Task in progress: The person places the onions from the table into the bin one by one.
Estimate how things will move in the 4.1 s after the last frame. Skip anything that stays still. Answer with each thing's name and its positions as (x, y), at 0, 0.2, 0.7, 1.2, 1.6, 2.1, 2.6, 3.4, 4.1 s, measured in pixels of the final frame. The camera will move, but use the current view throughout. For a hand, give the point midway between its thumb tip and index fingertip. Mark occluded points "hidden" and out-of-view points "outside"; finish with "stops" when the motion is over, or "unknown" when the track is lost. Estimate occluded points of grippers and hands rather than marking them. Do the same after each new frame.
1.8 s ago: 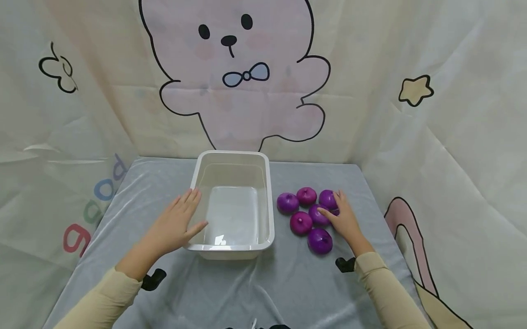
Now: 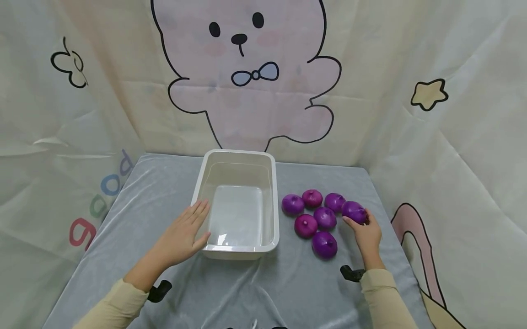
purple onion: (354, 212) (342, 197) (286, 163) (241, 155) (229, 166) (224, 184) (222, 190) stops
right hand: (361, 212) (349, 197) (293, 162) (245, 155) (231, 165) (226, 185) (225, 191) (263, 171) (330, 219)

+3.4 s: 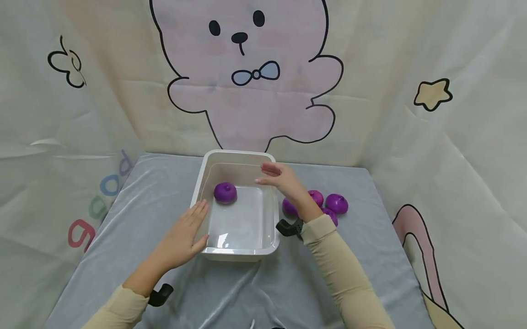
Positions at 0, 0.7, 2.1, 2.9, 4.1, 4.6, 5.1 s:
dark purple onion: (324, 248) (324, 248) (325, 208) (244, 165) (244, 191) (242, 196) (242, 196)
right hand: (264, 172) (331, 221) (333, 207) (250, 161) (246, 189) (242, 166) (296, 175)

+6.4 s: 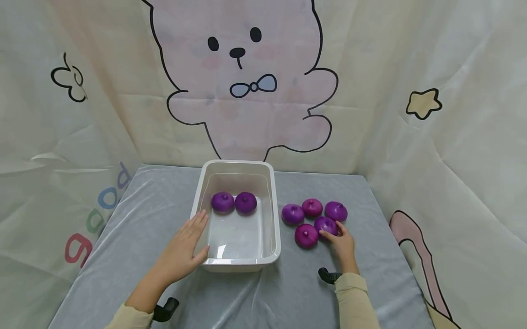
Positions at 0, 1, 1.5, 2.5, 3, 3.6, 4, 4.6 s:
light purple onion: (326, 227) (260, 169) (227, 177) (223, 188) (235, 190) stops
right hand: (334, 227) (268, 164) (232, 172) (228, 180) (276, 169) (316, 204) (315, 223) (313, 223)

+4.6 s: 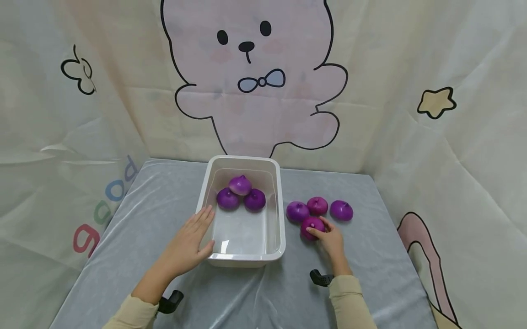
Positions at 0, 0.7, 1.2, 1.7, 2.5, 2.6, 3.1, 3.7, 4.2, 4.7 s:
magenta onion: (312, 228) (256, 172) (229, 200) (221, 215) (234, 211) stops
purple onion: (297, 212) (297, 212) (297, 212) (297, 212) (297, 212) (297, 212) (297, 212) (300, 211) (298, 207) (297, 167)
right hand: (318, 221) (259, 167) (230, 195) (223, 211) (254, 183) (269, 179) (311, 199) (307, 208) (304, 208) (301, 169)

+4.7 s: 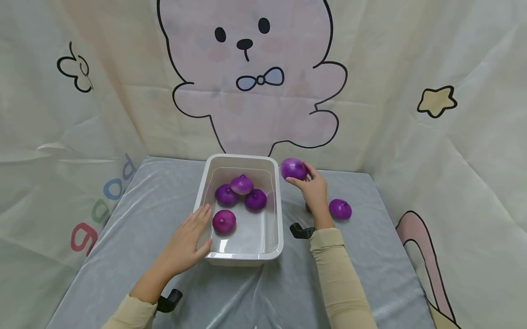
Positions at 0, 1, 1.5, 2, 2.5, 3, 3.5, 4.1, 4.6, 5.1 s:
purple onion: (294, 169) (222, 192) (221, 202) (228, 213) stops
magenta onion: (316, 205) (316, 205) (316, 205) (316, 205) (316, 205) (317, 203) (317, 201) (291, 163) (246, 161) (224, 178)
right hand: (299, 169) (225, 191) (224, 199) (262, 170) (315, 187) (322, 200) (321, 199) (294, 161) (248, 159) (225, 177)

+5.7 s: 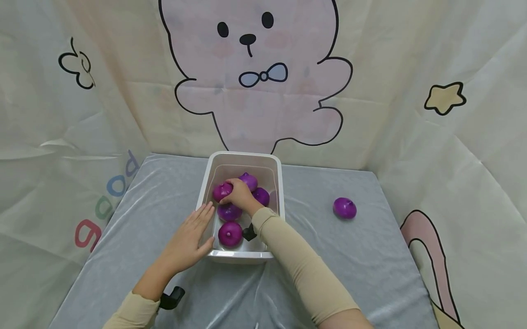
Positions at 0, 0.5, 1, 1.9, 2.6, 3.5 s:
magenta onion: (224, 192) (237, 214) stops
purple onion: (344, 208) (344, 208) (344, 208) (346, 207) (343, 200) (238, 173)
right hand: (225, 191) (248, 169) (318, 173) (354, 204) (349, 198) (240, 170)

